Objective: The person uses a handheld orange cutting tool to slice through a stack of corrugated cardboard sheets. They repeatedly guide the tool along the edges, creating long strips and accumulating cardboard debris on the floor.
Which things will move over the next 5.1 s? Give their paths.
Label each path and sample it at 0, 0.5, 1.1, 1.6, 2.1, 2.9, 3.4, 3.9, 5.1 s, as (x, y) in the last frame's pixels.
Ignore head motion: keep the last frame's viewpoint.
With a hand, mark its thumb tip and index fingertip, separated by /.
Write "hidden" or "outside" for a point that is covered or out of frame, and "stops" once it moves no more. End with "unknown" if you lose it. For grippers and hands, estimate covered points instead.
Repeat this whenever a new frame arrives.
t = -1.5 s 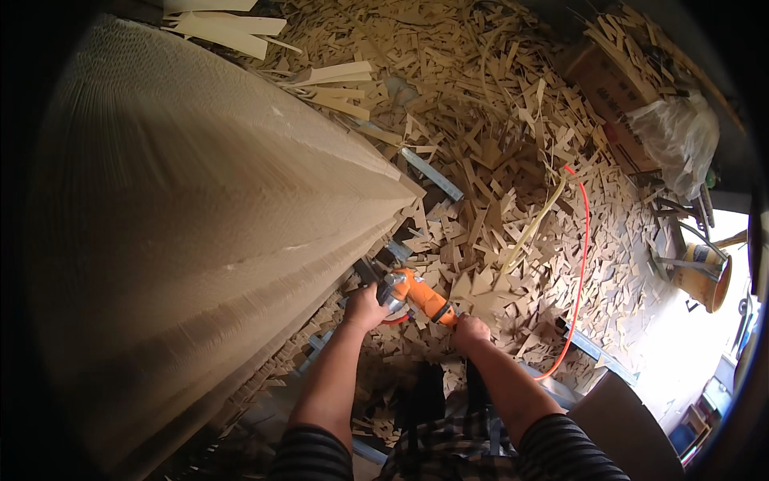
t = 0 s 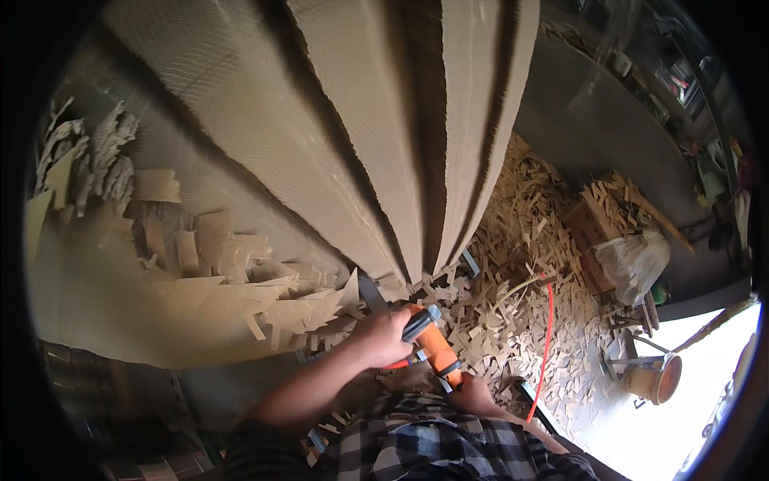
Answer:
orange pneumatic cutting tool: (429, 339) (425, 335) (423, 335) (420, 331) (421, 331) (420, 332) (420, 330) stops
left hand: (406, 343)/(405, 324) (403, 343)/(402, 325) (407, 339)/(404, 320) (405, 338)/(401, 321) (406, 337)/(403, 321) (404, 336)/(399, 326) (404, 334)/(399, 324) (403, 330)/(400, 322) (403, 326)/(400, 319)
right hand: (450, 391)/(458, 383) (446, 388)/(453, 382) (441, 382)/(447, 377) (443, 376)/(448, 371) (439, 371)/(448, 367) (439, 369)/(446, 366) (439, 365)/(443, 363) (438, 362)/(443, 360) (437, 355)/(440, 355)

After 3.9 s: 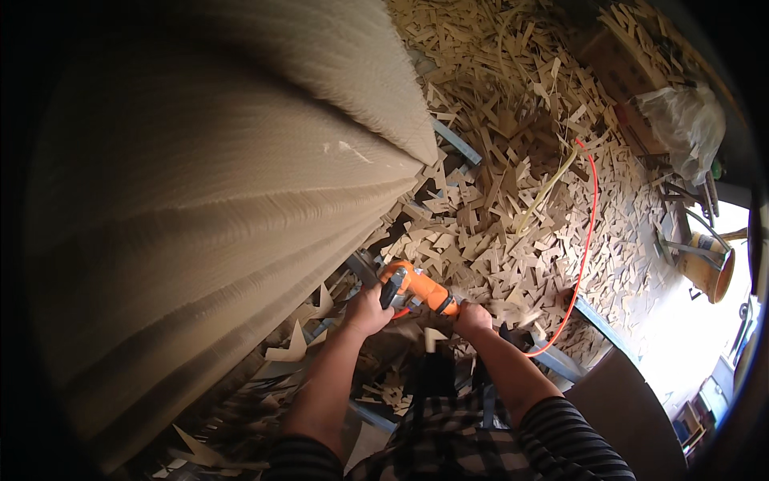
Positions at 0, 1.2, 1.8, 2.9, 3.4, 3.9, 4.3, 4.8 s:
orange pneumatic cutting tool: (417, 284) (417, 269) (418, 266) (478, 398) hidden hidden outside outside
left hand: (390, 306)/(381, 293) (392, 284)/(386, 275) (391, 275)/(383, 265) (452, 477)/(434, 444) unknown
right hand: (458, 319)/(464, 311) (454, 300)/(460, 296) (453, 304)/(458, 299) (528, 416)/(539, 389) unknown

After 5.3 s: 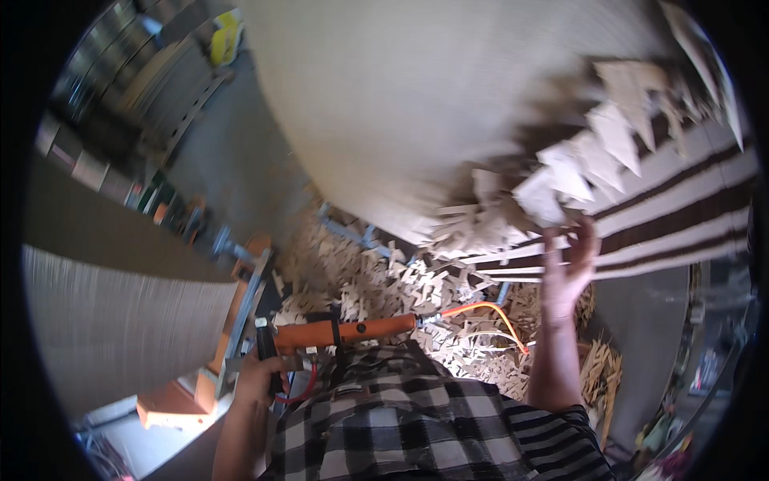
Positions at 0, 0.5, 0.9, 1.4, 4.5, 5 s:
orange pneumatic cutting tool: (310, 335) (243, 356) (241, 353) (204, 325) hidden hidden
left hand: (284, 364)/(279, 356) (233, 384)/(232, 372) (231, 382)/(231, 373) (196, 366)/(199, 348) unknown
right hand: (546, 234)/(581, 213) (493, 186)/(549, 186) (518, 196)/(561, 193) (519, 200)/(561, 197) unknown

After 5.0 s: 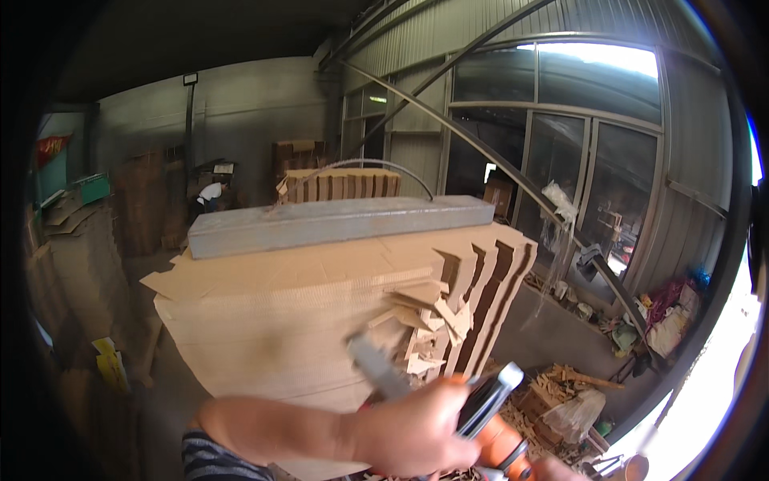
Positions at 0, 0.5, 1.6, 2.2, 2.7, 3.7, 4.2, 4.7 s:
orange pneumatic cutting tool: (483, 427) (352, 450) (306, 462) (330, 475) (342, 477) (333, 480) stops
cardboard offcut: (454, 319) (454, 319) (451, 262) hidden hidden hidden hidden hidden
left hand: (478, 461)/(485, 444) (363, 473)/(359, 467) outside outside outside outside outside outside
right hand: outside (446, 370)/(449, 335) (459, 265)/(470, 251) (427, 319)/(430, 280) (409, 336)/(414, 313) (410, 334)/(409, 327) (424, 270)/(428, 248) (413, 251)/(429, 237)

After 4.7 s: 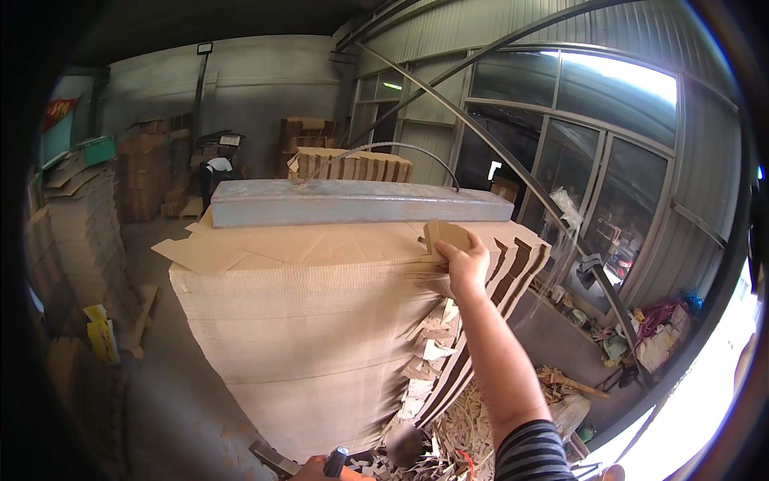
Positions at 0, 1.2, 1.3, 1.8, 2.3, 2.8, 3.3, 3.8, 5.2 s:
orange pneumatic cutting tool: (339, 467) (448, 466) (476, 457) (582, 310) (545, 287) (533, 290) (519, 311) (504, 341) (466, 408)
left hand: (340, 480)/(340, 470) outside/(462, 479) outside/(496, 466) (616, 260)/(604, 262) (546, 233)/(540, 236) (537, 239)/(531, 242) (521, 274)/(516, 273) (509, 310)/(505, 309) (460, 396)/(459, 379)
right hand: (443, 242)/(458, 229) outside outside (590, 420)/(598, 400) (583, 386)/(588, 371) (572, 385)/(575, 369) (553, 402)/(557, 387) (525, 422)/(529, 411) (483, 466)/(484, 455)

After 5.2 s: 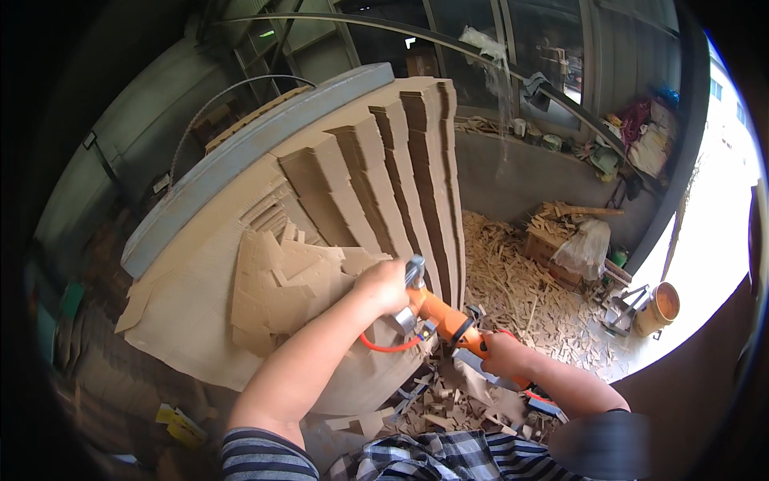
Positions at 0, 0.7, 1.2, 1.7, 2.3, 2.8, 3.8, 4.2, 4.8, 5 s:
orange pneumatic cutting tool: (430, 308) (445, 324) (407, 290) (409, 300) (414, 315) (422, 329) (428, 348) (437, 353) (439, 357) (440, 359)
left hand: (413, 300)/(403, 280) (426, 324)/(422, 304) (380, 279)/(375, 267) (381, 292)/(377, 279) (391, 315)/(385, 301) (400, 328)/(394, 317) (414, 352)/(409, 341) (421, 357)/(416, 347) (421, 358)/(418, 351) (423, 358)/(419, 353)
right hand: (485, 365)/(484, 348) (482, 376)/(486, 363) (459, 351)/(459, 340) (458, 354)/(460, 345) (458, 365)/(460, 356) (459, 371)/(462, 364) (463, 383)/(465, 379) (467, 387)/(470, 381) stops

